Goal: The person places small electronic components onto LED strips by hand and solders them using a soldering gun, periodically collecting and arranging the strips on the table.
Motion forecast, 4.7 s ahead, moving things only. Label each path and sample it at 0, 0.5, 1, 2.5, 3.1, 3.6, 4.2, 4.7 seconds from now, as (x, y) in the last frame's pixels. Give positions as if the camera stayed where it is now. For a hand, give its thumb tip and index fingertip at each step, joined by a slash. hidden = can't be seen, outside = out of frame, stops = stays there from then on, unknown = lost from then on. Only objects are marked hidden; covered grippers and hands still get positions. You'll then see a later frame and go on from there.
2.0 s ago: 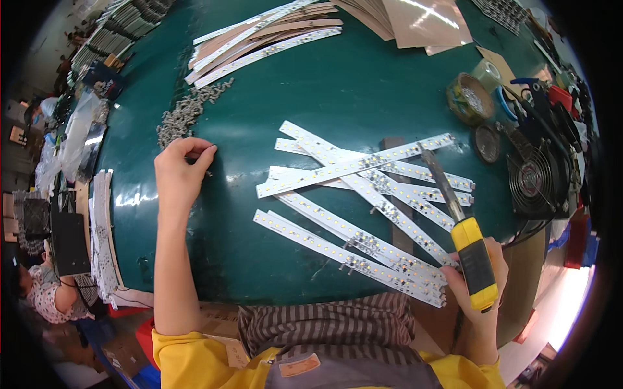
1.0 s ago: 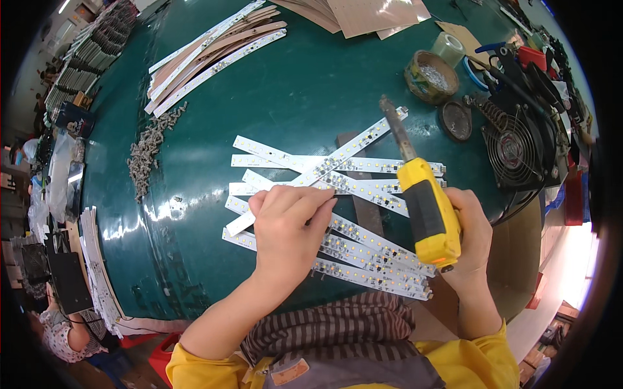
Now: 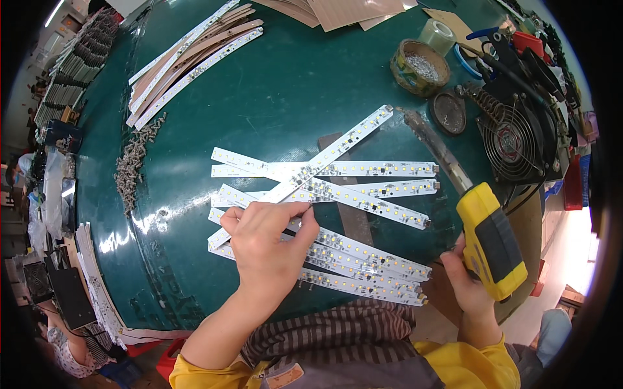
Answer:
yellow soldering gun: (489, 235) (485, 241) (482, 248) (445, 235) (477, 235) (435, 209) (446, 172) (445, 159)
white LED strip: (319, 188) (319, 188) (319, 188) (319, 188) (319, 188) (319, 188) (318, 180) (323, 174)
left hand: (304, 216)/(302, 209) (306, 215)/(304, 210) (304, 216)/(304, 207) (305, 216)/(304, 215) (310, 216)/(308, 214) (205, 218)/(195, 205) (203, 219)/(198, 212) (318, 203)/(318, 196)
right hand: (437, 260)/(454, 232) (435, 266)/(453, 239) (437, 271)/(453, 246) (424, 271)/(426, 245) (438, 271)/(447, 237) (419, 230)/(437, 198) (430, 205)/(446, 171) (430, 195)/(447, 151)

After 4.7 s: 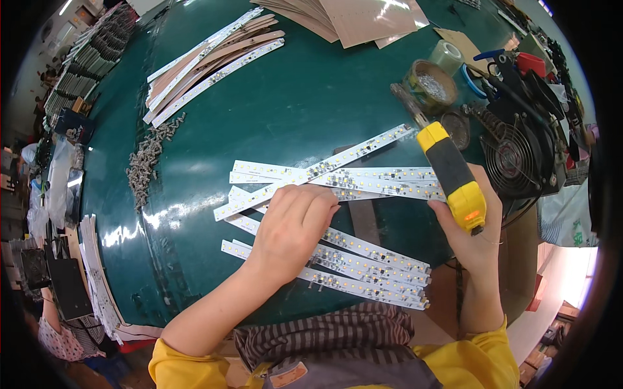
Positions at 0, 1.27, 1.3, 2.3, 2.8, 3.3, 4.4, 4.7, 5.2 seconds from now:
yellow soldering gun: (450, 172) (437, 250) (437, 250) (469, 254) (453, 252) (450, 258) (431, 226) (432, 231) (436, 161)
white LED strip: (339, 181) (338, 208) (338, 208) (338, 206) (338, 206) (338, 206) (332, 203) (329, 212) (332, 222)
white LED strip: (337, 193) (325, 244) stops
small gray capacitor: hidden (324, 209) (324, 209) (327, 210) (325, 210) (326, 211) (324, 229) stops
left hand: (331, 209)/(333, 201) (315, 219)/(315, 208) (314, 219)/(315, 208) (318, 221)/(317, 216) (321, 220)/(318, 216) (321, 220)/(319, 217) (189, 179)/(183, 173) (161, 176)/(158, 176) (163, 178)/(160, 177)
right hand: (435, 206)/(452, 165) (418, 261)/(436, 236) (418, 262)/(436, 236) (433, 276)/(442, 249) (431, 279)/(430, 256) (424, 285)/(430, 267) (416, 249)/(433, 217) (419, 260)/(433, 223) (422, 203)/(441, 160)

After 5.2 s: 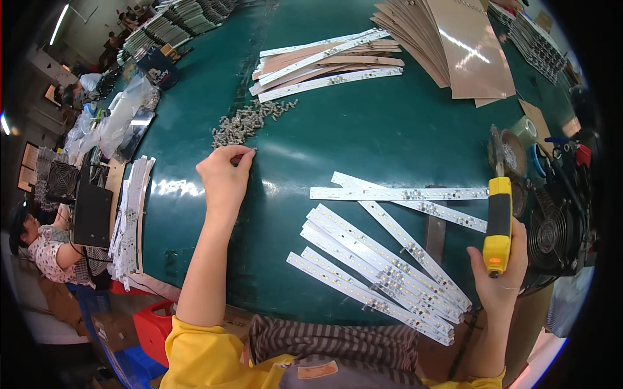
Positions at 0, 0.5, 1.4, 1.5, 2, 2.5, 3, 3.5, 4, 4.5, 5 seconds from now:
yellow soldering gun: (498, 219) (496, 218) (513, 231) (514, 233) (485, 224) (482, 239) (476, 264) (476, 263) (506, 286) (493, 289) (496, 289)
white LED strip: (423, 205) (423, 205) (423, 205) (423, 205) (423, 205) (422, 214) (429, 223) stops
small gray capacitor: (254, 150) (258, 157) (279, 144) (276, 145) (307, 137) stops
left hand: (250, 152)/(245, 150) (256, 159)/(251, 156) (264, 151)/(272, 144) (264, 149)/(274, 143) (353, 180)/(355, 171) (403, 226)/(402, 216) (400, 232)/(400, 229) (399, 234)/(405, 228) (399, 236)/(398, 233) stops
right hand: (476, 251)/(504, 219) (479, 242)/(498, 216) (475, 261)/(506, 234) (475, 262)/(506, 237) (478, 245)/(500, 220) (474, 258)/(495, 230) (463, 277)/(488, 252) (462, 278)/(489, 254) (475, 307)/(480, 287) (468, 314)/(482, 282) (473, 317)/(478, 294)

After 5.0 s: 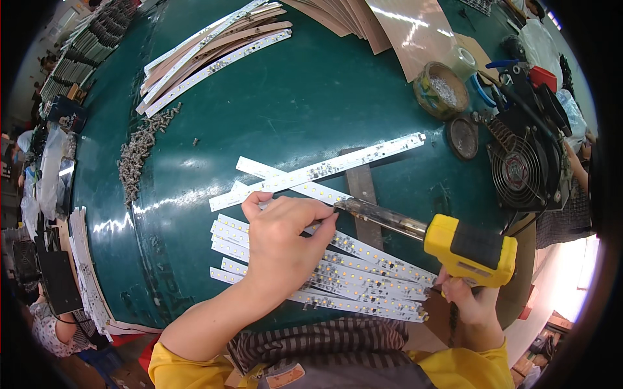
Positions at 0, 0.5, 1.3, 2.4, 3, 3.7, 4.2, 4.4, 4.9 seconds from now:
yellow soldering gun: (466, 249) (492, 229) (392, 155) (408, 212) (404, 219) (398, 222) stops
white LED strip: (319, 170) (319, 170) (329, 172) (348, 180) stops
left hand: (330, 218)/(326, 217) (331, 219)/(329, 217) (195, 142)/(190, 136) (334, 200)/(334, 193) (326, 193)/(326, 185) (323, 197)/(329, 188) (320, 202)/(332, 188) (323, 195)/(327, 186) (324, 195)/(327, 184)
right hand: (446, 285)/(445, 259) (458, 275)/(468, 228) (418, 176)/(412, 136) (416, 242)/(426, 200) (415, 250)/(423, 203) stops

